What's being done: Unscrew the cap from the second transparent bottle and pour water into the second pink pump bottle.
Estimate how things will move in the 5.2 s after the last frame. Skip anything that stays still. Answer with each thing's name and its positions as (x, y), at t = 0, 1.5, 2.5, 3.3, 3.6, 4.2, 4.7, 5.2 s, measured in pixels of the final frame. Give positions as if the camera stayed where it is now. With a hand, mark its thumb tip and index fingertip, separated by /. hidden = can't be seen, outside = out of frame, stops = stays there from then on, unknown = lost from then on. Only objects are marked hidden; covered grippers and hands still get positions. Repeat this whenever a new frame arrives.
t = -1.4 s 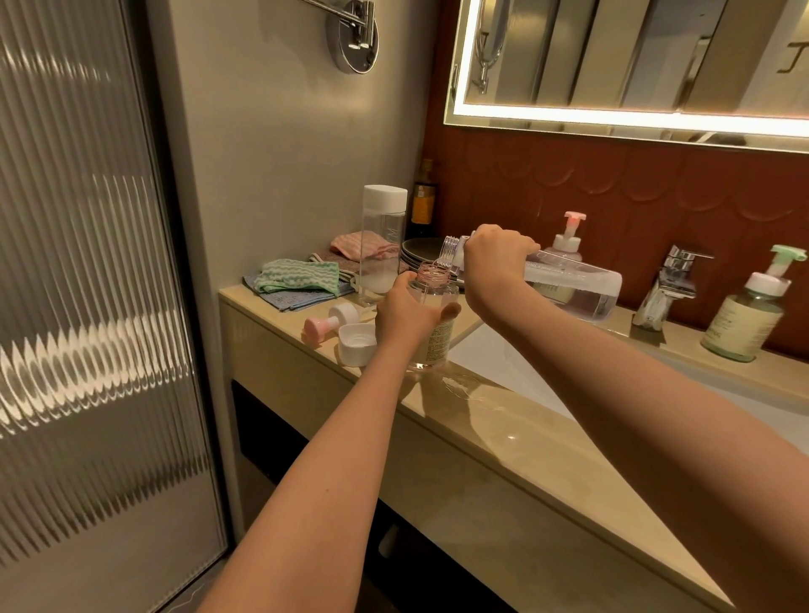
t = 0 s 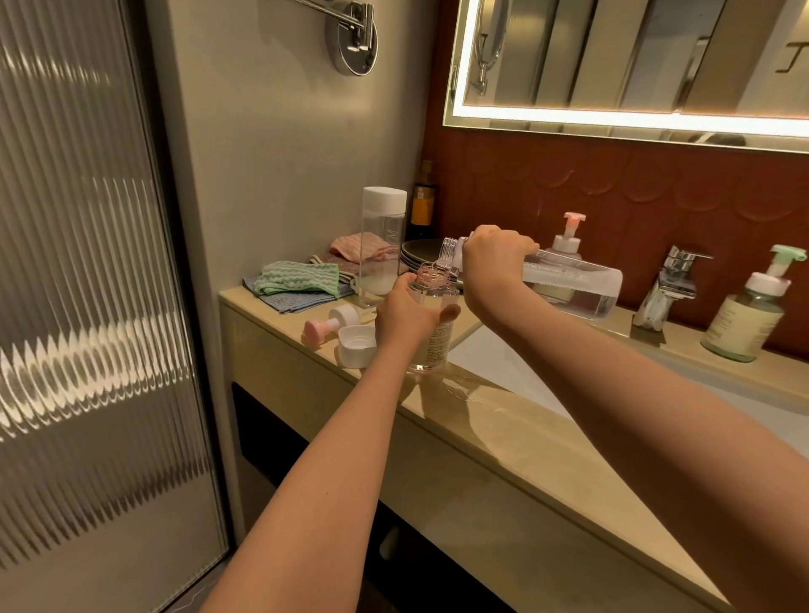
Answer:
right hand: (477, 291)/(496, 239) (476, 288)/(497, 237) (483, 274)/(501, 231) (483, 274)/(502, 230) (484, 269)/(501, 228) (486, 266)/(502, 229) (486, 266)/(503, 226) (487, 258)/(501, 219)

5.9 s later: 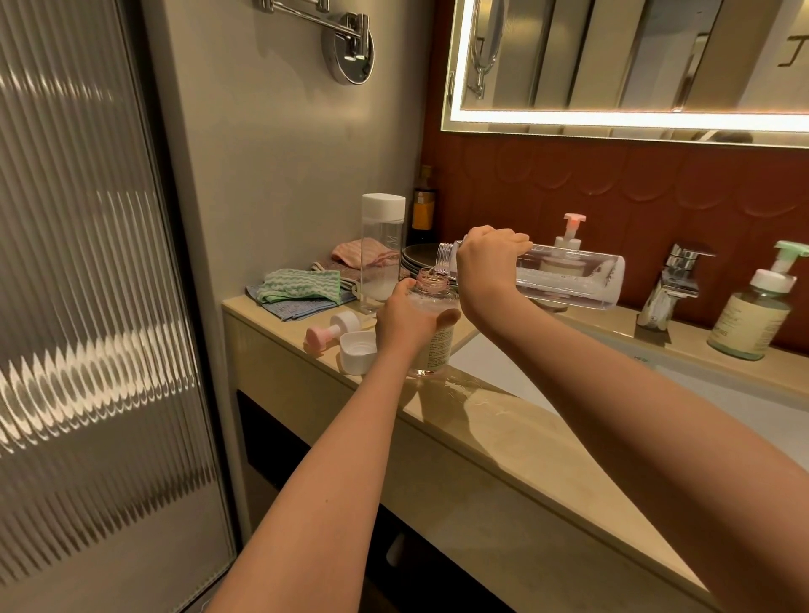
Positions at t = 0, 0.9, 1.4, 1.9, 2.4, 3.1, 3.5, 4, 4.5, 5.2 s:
tall clear plastic bottle: (538, 272) (539, 272) (538, 269) (538, 268) (538, 267) (538, 265) (538, 264) (538, 266) (538, 266) (536, 289)
right hand: (486, 259)/(500, 223) (486, 256)/(498, 219) (485, 259)/(497, 220) (487, 260)/(497, 220) (495, 273)/(499, 224) (493, 272)/(497, 224) (489, 264)/(496, 221) (485, 261)/(493, 219) (485, 255)/(493, 218) (490, 290)/(499, 250)

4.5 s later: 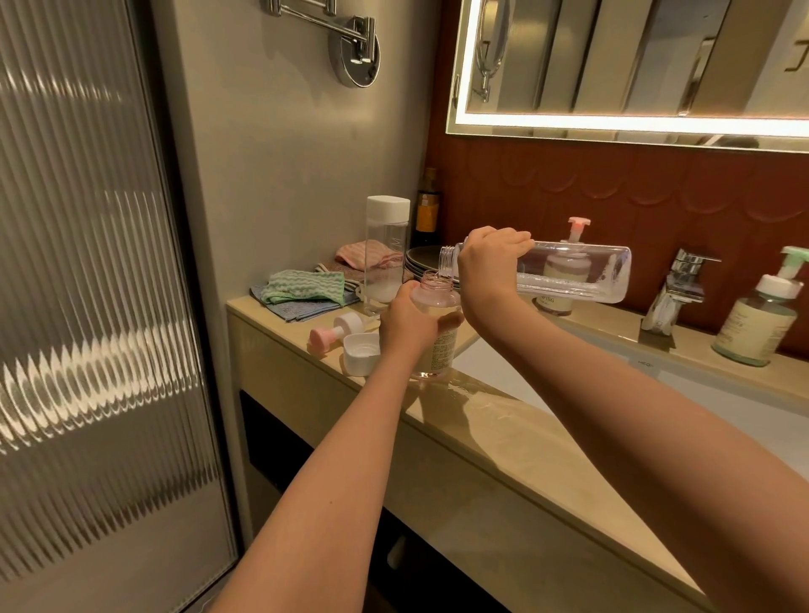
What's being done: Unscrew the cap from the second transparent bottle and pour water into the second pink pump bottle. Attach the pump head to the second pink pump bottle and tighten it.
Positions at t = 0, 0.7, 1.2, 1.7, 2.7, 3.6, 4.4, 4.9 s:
tall clear plastic bottle: (542, 269) (540, 293) (499, 286) (468, 284) (457, 274) (465, 272) stops
pink pump head with white collar: (335, 335) (335, 335) (335, 335) (339, 326) (346, 313) (343, 225) (437, 237) (441, 250)
left hand: (457, 306)/(416, 276) (466, 311)/(420, 281) (421, 313)/(404, 266) (379, 304)/(374, 279) (359, 324)/(338, 322) (332, 238)/(350, 198) (419, 247)/(461, 236) (393, 289)/(445, 266)
right hand: (490, 258)/(497, 221) (494, 293)/(503, 253) (468, 273)/(496, 254) (444, 276)/(467, 265) (450, 272)/(486, 259) (420, 328)/(448, 299) (409, 328)/(444, 312) (407, 329)/(453, 314)

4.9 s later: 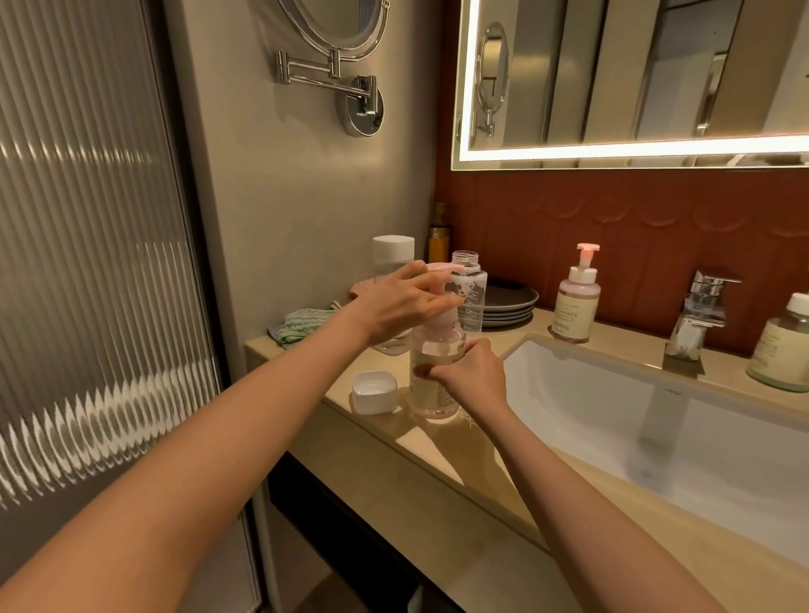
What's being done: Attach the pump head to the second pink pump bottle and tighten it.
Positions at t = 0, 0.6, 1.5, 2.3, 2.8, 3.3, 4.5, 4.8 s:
left hand: (398, 327)/(447, 302) (422, 291)/(416, 282) (454, 306)/(452, 297) (455, 306)/(454, 300) (449, 310)/(452, 300) (448, 315)/(454, 306) (433, 341)/(411, 304) (425, 397)/(424, 358)
right hand: (413, 367)/(460, 349) (410, 376)/(466, 360) (418, 375)/(449, 371) (419, 376)/(446, 376) (418, 377)/(446, 375) (418, 377)/(445, 373) (422, 379)/(456, 359) (427, 399)/(443, 372)

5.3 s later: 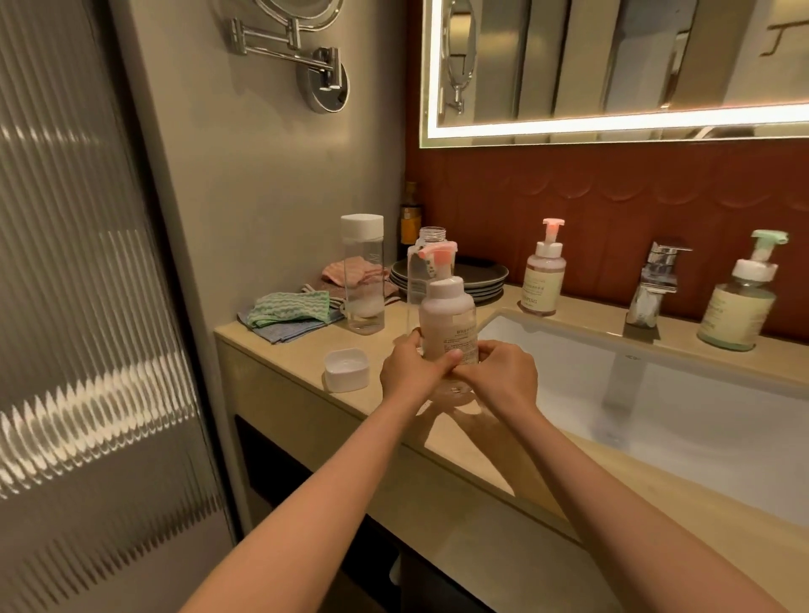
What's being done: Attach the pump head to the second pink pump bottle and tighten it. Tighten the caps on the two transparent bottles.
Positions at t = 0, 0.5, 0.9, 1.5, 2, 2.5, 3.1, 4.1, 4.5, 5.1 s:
tall clear plastic bottle: (422, 286) (422, 286) (422, 286) (422, 286) (422, 286) (422, 286) (422, 286) (402, 305) stops
pink soap bottle with label: (449, 345) (556, 307) (579, 293) (594, 293) (602, 291) stops
pink pump head with white collar: (442, 267) (567, 238) (590, 234) (604, 241) (612, 241) stops
white bottle cap: (345, 370) (345, 370) (345, 370) (345, 370) (345, 370) (345, 370) hidden (354, 285) (385, 241) (409, 239)
left hand: (462, 348)/(432, 330) (572, 316)/(536, 289) (593, 300)/(559, 282) (604, 302)/(578, 287) (612, 298)/(579, 286) (549, 306)/(542, 295) (409, 307)/(411, 301) (368, 301)/(348, 276) (406, 244)/(374, 227) (410, 254)/(425, 225)
right hand: (446, 355)/(463, 342) (550, 329)/(567, 315) (571, 310)/(592, 300) (585, 319)/(606, 306) (603, 307)/(621, 305) (562, 328)/(568, 326) (427, 316)/(460, 287) (384, 302)/(418, 288) stops

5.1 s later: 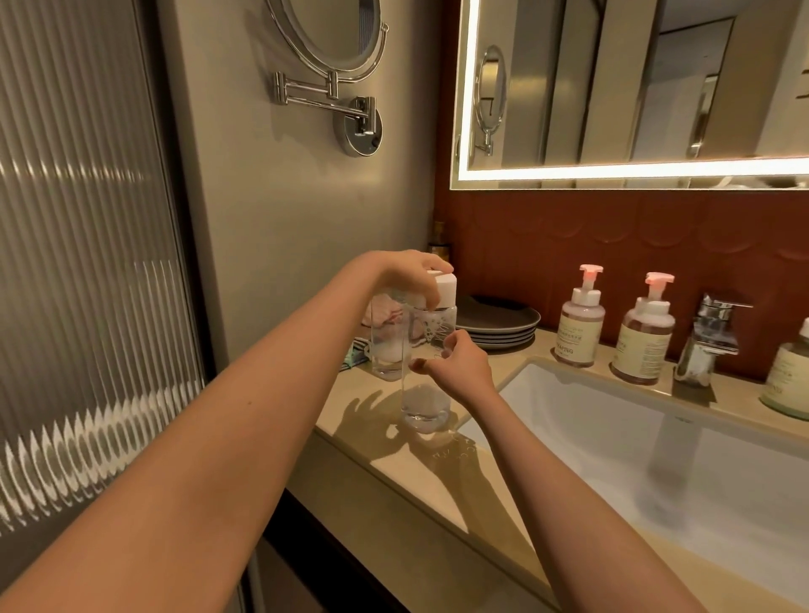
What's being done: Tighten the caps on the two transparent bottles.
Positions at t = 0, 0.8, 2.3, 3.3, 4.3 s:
tall clear plastic bottle: (429, 354) (428, 354) (443, 322) (427, 313) (427, 313)
white bottle cap: (439, 289) (435, 291) (452, 270) hidden (446, 267)
left hand: (439, 306)/(455, 274) (430, 287)/(463, 296) (446, 268)/(454, 254) (464, 256)/(464, 240) (762, 368)/(773, 358)
right hand: (409, 358)/(441, 337) (411, 358)/(440, 336) (427, 324)/(453, 312) (454, 328)/(470, 313) (764, 380)/(767, 385)

